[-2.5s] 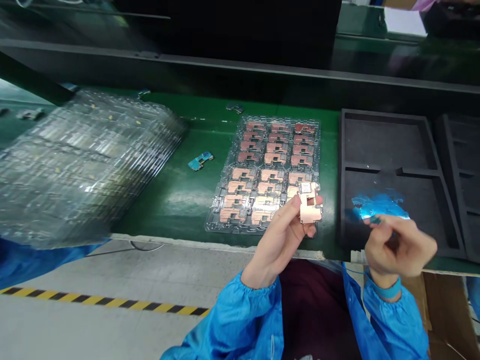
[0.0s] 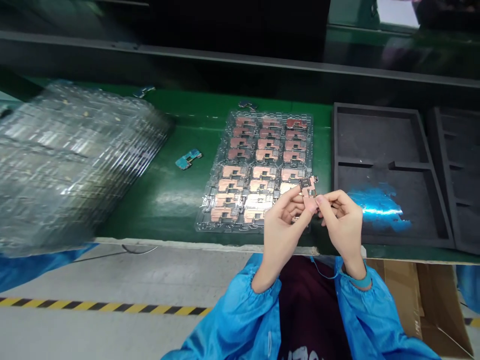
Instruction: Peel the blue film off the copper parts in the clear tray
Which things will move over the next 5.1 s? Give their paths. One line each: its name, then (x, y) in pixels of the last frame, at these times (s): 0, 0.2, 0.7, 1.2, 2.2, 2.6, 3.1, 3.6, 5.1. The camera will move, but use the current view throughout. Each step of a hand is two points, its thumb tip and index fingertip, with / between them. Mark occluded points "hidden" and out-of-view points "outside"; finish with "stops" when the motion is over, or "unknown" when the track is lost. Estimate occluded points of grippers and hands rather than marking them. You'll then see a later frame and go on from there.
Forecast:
copper part: (309, 192) (305, 191) (287, 132) (299, 134) stops
copper part: (247, 105) (247, 105) (247, 105) (247, 105) (268, 104) (275, 93) (318, 196) (316, 210) (316, 220)
blue film piece: hidden hidden hidden hidden hidden (275, 93) (317, 196) (315, 210) (315, 228)
left hand: (318, 204)/(307, 191) (316, 201)/(308, 189) (287, 137)/(288, 137) (296, 134)/(296, 137) (267, 107)/(273, 99) (280, 100)/(276, 99) (317, 194)/(316, 195) (312, 203)/(308, 201) (308, 219)/(309, 216)
right hand: (318, 198)/(318, 206) (314, 199)/(316, 203) (345, 198)/(341, 189) (351, 197)/(346, 194) (347, 200)/(340, 198) (350, 200)/(343, 197) (323, 182)/(322, 189) (330, 194)/(316, 196) (324, 225)/(316, 217)

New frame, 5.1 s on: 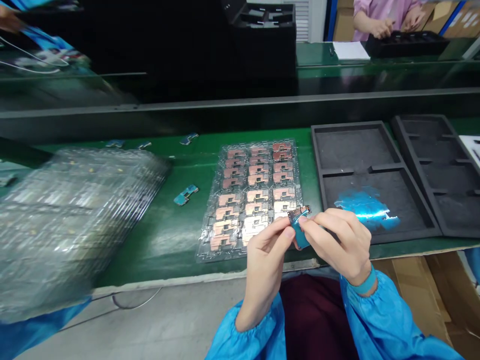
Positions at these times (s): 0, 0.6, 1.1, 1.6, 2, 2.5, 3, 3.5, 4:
copper part: (301, 227) (297, 222) (299, 219) (300, 211) (305, 212) (309, 208) (303, 212) (307, 216) (306, 211)
blue film piece: (301, 234) (299, 234) (305, 233) (345, 225) (359, 206) hidden hidden hidden hidden
left hand: (295, 227)/(296, 225) (293, 217)/(292, 223) (293, 212)/(297, 213) (295, 207)/(299, 206) (298, 208)/(301, 210) (312, 220)/(302, 210) (310, 215)/(302, 217) (304, 215)/(304, 223) (303, 216)/(304, 218)
right hand: (309, 230)/(300, 224) (308, 243)/(304, 243) (324, 248)/(321, 264) (348, 235)/(350, 238) (353, 200)/(351, 193) (312, 217)/(315, 228) (308, 218)/(310, 231) (306, 216)/(308, 215) (305, 206)/(306, 211)

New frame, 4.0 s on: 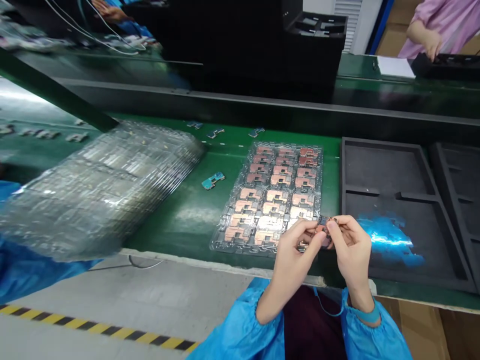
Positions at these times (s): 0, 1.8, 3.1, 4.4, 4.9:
copper part: (325, 227) (307, 172) stops
copper part: (257, 132) hidden (347, 249) (348, 256) (337, 250)
blue film piece: hidden hidden (332, 234) (333, 257) (327, 254)
right hand: (327, 223)/(326, 227) (353, 224)/(350, 213) (340, 230)/(336, 232) (340, 259)/(331, 248) (339, 266)/(334, 264)

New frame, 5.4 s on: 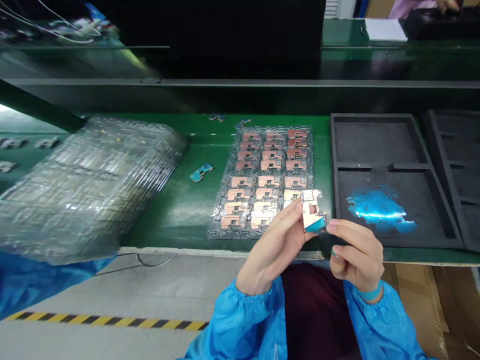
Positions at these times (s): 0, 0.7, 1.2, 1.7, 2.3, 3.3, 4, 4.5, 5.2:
copper part: (313, 211) (309, 201) (323, 196) (310, 201) (297, 161) stops
copper part: (244, 123) (244, 123) (244, 123) (244, 123) (244, 123) (272, 93) hidden hidden hidden
blue film piece: (317, 225) (376, 204) hidden hidden hidden hidden hidden hidden hidden
blue film piece: hidden hidden hidden hidden hidden (270, 107) (322, 190) (322, 202) (325, 213)
left hand: (310, 199)/(316, 207) (306, 193)/(304, 191) (328, 211)/(314, 195) (312, 201)/(305, 198) (297, 157)/(297, 160) (281, 108)/(274, 110) (328, 190)/(328, 192) (331, 202)/(325, 205) (325, 216)/(330, 208)
right hand: (334, 251)/(330, 259) (371, 199)/(372, 190) (325, 207)/(320, 211) (319, 211)/(309, 215) (338, 205)/(327, 200) (339, 207)/(328, 202) (324, 201)/(327, 187) (334, 203)/(333, 185) (340, 210)/(328, 198)

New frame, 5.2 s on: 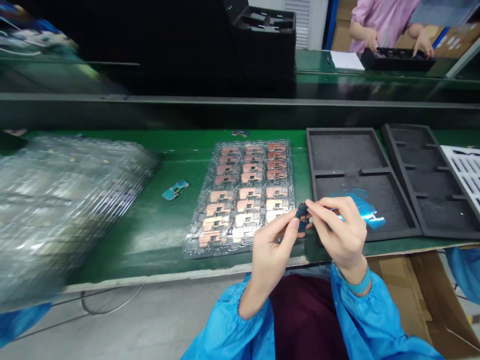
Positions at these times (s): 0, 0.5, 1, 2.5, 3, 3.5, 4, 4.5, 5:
copper part: (303, 217) (301, 223) (305, 228) (300, 212) (303, 211) (306, 220) (286, 213) (277, 192) (277, 191)
blue film piece: (302, 216) (301, 229) (305, 236) (360, 214) hidden hidden hidden hidden hidden
left hand: (302, 219)/(307, 212) (299, 226)/(306, 228) (304, 230)/(311, 232) (299, 209)/(304, 209) (307, 209)/(301, 217) (311, 214)/(302, 226) (289, 208)/(287, 214) (277, 188)/(274, 189) (283, 212)/(285, 201)
right hand: (315, 212)/(302, 202) (307, 233)/(299, 222) (314, 233)/(306, 236) (347, 207)/(349, 192) (305, 221)/(304, 214) (306, 207)/(306, 208) (315, 202)/(311, 203) (328, 202)/(322, 201) (327, 206)/(321, 207)

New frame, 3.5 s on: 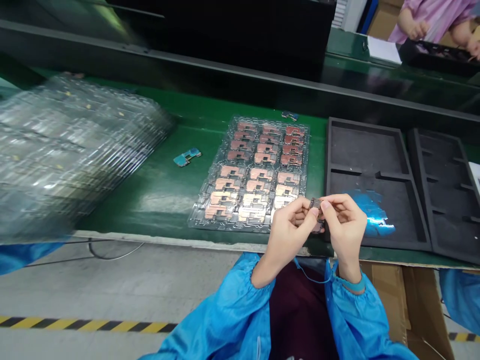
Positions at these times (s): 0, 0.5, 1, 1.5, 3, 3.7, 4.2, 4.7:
copper part: (317, 213) (297, 202) (289, 179) stops
copper part: (289, 116) (289, 116) (289, 116) (289, 116) (314, 210) (303, 213) (310, 210) (311, 211)
blue film piece: hidden hidden hidden hidden (312, 217) (304, 212) (306, 224) (306, 226)
left hand: (327, 208)/(314, 219) (303, 198)/(298, 203) (290, 175)/(287, 175) (292, 200)/(295, 190) (315, 213)/(315, 214) (305, 216)/(309, 215) (300, 222)/(304, 214) (306, 214)/(311, 211)
right hand: (322, 200)/(320, 201) (331, 197)/(325, 197) (341, 199)/(335, 197) (340, 203)/(332, 202) (318, 202)/(312, 205) (314, 211)/(306, 203) (312, 229)/(302, 220) (314, 230)/(303, 231)

